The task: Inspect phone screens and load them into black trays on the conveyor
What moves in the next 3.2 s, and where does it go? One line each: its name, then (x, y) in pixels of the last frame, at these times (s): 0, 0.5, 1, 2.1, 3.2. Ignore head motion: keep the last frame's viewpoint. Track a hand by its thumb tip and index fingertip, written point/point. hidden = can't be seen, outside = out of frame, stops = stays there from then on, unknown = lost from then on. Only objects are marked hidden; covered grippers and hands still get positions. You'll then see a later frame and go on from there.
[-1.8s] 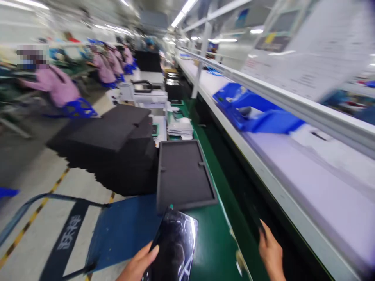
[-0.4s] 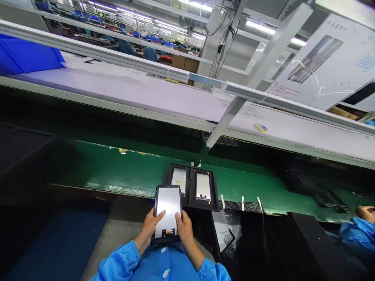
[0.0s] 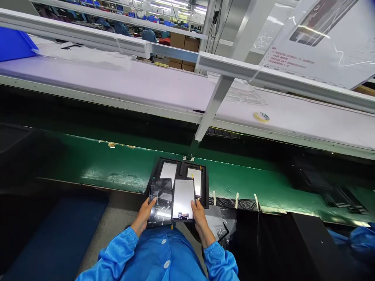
phone screen with glossy film: (161, 202) (159, 189) (147, 192) (138, 191) (149, 170)
phone screen with silver back: (183, 200) hidden hidden (193, 180) (191, 176)
left hand: (158, 196)/(158, 196) (157, 185)/(157, 187) (145, 187)/(145, 187) (138, 185)/(138, 186) (148, 166)/(148, 168)

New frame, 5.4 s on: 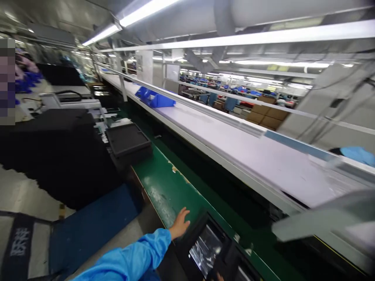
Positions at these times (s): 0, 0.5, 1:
shallow black tray: (127, 138) (124, 132) (133, 144)
left hand: (187, 221)/(189, 210) (125, 153)/(126, 149) (146, 185)/(148, 184)

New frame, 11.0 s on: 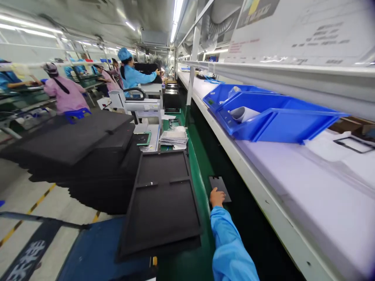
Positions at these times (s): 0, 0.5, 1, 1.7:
dark phone screen: (220, 189) (242, 277) hidden hidden
right hand: (214, 195)/(218, 190) outside unknown

